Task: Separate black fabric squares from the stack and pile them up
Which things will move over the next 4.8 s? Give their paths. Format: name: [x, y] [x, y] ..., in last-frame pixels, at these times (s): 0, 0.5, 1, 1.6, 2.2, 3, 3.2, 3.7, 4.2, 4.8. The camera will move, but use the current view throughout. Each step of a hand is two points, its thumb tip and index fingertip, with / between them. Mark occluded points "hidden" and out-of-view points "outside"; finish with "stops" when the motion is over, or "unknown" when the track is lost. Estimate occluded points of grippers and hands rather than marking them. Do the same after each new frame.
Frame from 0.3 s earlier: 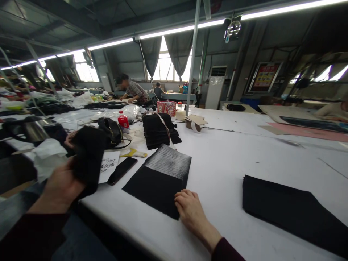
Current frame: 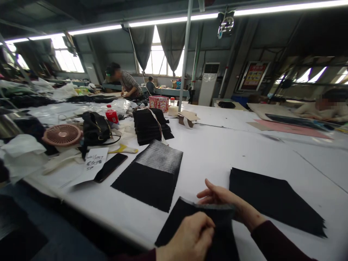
black fabric square: [198, 228] [214, 234] [207, 231] [200, 224] [200, 222] [208, 231] [209, 232] [214, 238] [218, 244] [221, 249]
left hand: [212, 230]/[216, 233] [198, 234]/[206, 223] [191, 210]/[199, 198] [189, 206]/[195, 196] [189, 206]/[194, 194] [190, 208]/[197, 197] [189, 209]/[198, 198] [193, 212]/[204, 203] [199, 216]/[212, 206] [209, 221]/[220, 213]
right hand: [205, 180]/[198, 198] [207, 208]/[201, 207] [205, 206]/[197, 200] [206, 209]/[195, 199] [207, 209]/[195, 198] [208, 208]/[198, 201] [211, 209]/[201, 201] [219, 215]/[208, 205] [227, 219]/[216, 209] [235, 225]/[225, 219]

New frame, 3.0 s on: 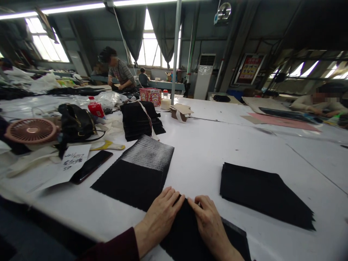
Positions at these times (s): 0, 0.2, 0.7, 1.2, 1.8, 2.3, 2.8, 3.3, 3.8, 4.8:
black fabric square: [196, 233] [197, 236] [204, 243] [209, 250] [214, 255] [215, 256] [217, 259] [218, 259] [220, 259] [210, 252]
left hand: [178, 209]/[186, 197] [176, 210]/[186, 197] [181, 213]/[193, 202] [187, 217]/[201, 205] [197, 222]/[210, 212] [205, 230]/[217, 218] [211, 233]/[224, 222] [218, 238]/[233, 227] [221, 239]/[237, 231] [228, 245]/[240, 232]
right hand: [197, 208]/[187, 200] [200, 209]/[190, 200] [208, 215]/[197, 205] [217, 219]/[205, 209] [224, 225]/[214, 219] [236, 232]/[223, 223] [245, 238]/[231, 230] [255, 244]/[239, 235] [257, 247]/[243, 238] outside/[259, 242]

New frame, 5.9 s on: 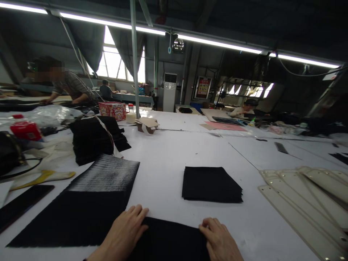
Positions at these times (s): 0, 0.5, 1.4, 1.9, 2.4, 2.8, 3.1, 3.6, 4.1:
black fabric square: [170, 242] [178, 230] [210, 185] stops
black fabric square: [90, 201] [90, 201] [93, 199] [69, 206] outside [154, 238] [159, 244] [152, 242] [146, 240]
left hand: [141, 225]/[148, 217] [171, 206]/[167, 205] [100, 216]/[101, 217] [57, 202]/[61, 204] outside outside/[175, 253] [144, 232]/[150, 228] [138, 221]/[148, 204] [137, 218]/[146, 206]
right hand: [209, 238]/[196, 225] [217, 223]/[211, 216] [171, 206]/[169, 201] [114, 212]/[107, 215] [114, 206]/[111, 213] [148, 207]/[153, 218] [156, 212]/[152, 209] [156, 214]/[149, 209] [156, 221]/[146, 212]

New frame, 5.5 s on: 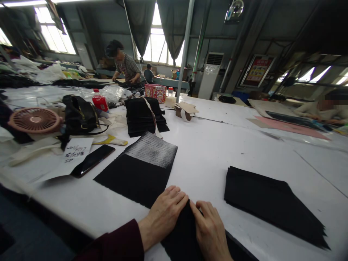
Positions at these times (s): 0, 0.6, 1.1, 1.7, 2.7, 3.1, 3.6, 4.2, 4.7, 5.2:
black fabric square: [193, 238] [198, 247] [200, 252] [197, 256] [198, 259] [196, 257] [195, 256] [195, 255] [195, 255] [194, 252]
left hand: [183, 206]/[190, 200] [185, 211]/[195, 201] [188, 216]/[202, 207] [196, 224]/[211, 216] [211, 239]/[225, 231] [217, 248]/[233, 239] [225, 256]/[243, 248] outside/[253, 258] outside/[251, 260] outside
right hand: [199, 213]/[190, 201] [207, 219]/[197, 210] [214, 226]/[204, 217] [228, 238]/[216, 231] [247, 259]/[234, 252] outside/[240, 256] outside outside outside outside

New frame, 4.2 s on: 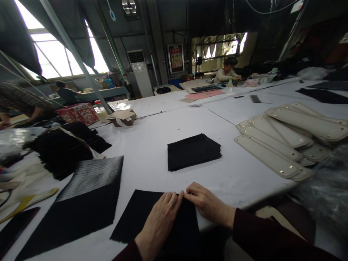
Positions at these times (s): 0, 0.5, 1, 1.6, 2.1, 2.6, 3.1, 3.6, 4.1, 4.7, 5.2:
black fabric square: [159, 223] [159, 224] [158, 223] [159, 221] [164, 214] [162, 228] [163, 225] [186, 151] [183, 150] stops
black fabric square: [79, 204] [79, 204] [79, 204] [79, 204] [79, 204] [79, 204] [79, 204] [79, 204] [82, 198] [32, 227] [100, 220]
left hand: [170, 207]/[182, 193] [172, 207]/[183, 195] [173, 208]/[184, 195] [175, 209]/[182, 195] [140, 204]/[143, 201] [141, 205]/[138, 207] [140, 205]/[137, 209] [156, 150]/[153, 142] [94, 212]/[94, 210] [29, 222]/[36, 223] unknown
right hand: [191, 198]/[184, 200] [193, 199]/[186, 201] [195, 201]/[189, 201] [195, 205]/[182, 197] [192, 200]/[182, 195] [189, 205]/[185, 185] [191, 208]/[187, 200] [199, 133]/[200, 132] [172, 174]/[170, 171] [99, 207]/[93, 213] [95, 195]/[97, 201]

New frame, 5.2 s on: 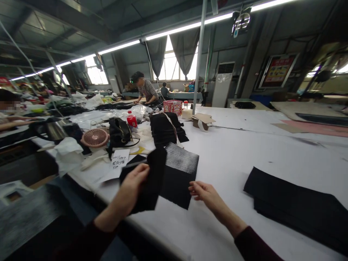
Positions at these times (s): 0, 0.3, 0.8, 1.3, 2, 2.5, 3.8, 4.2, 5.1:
black fabric square: [187, 205] [229, 242] [236, 250] [225, 241] [220, 235] [224, 240] outside outside outside
right hand: [194, 183]/[189, 187] [226, 204]/[226, 213] [230, 215]/[221, 210] [233, 223]/[219, 208] [232, 221]/[217, 207] [232, 222]/[218, 207] [256, 238]/[241, 225] [269, 247]/[254, 236] outside

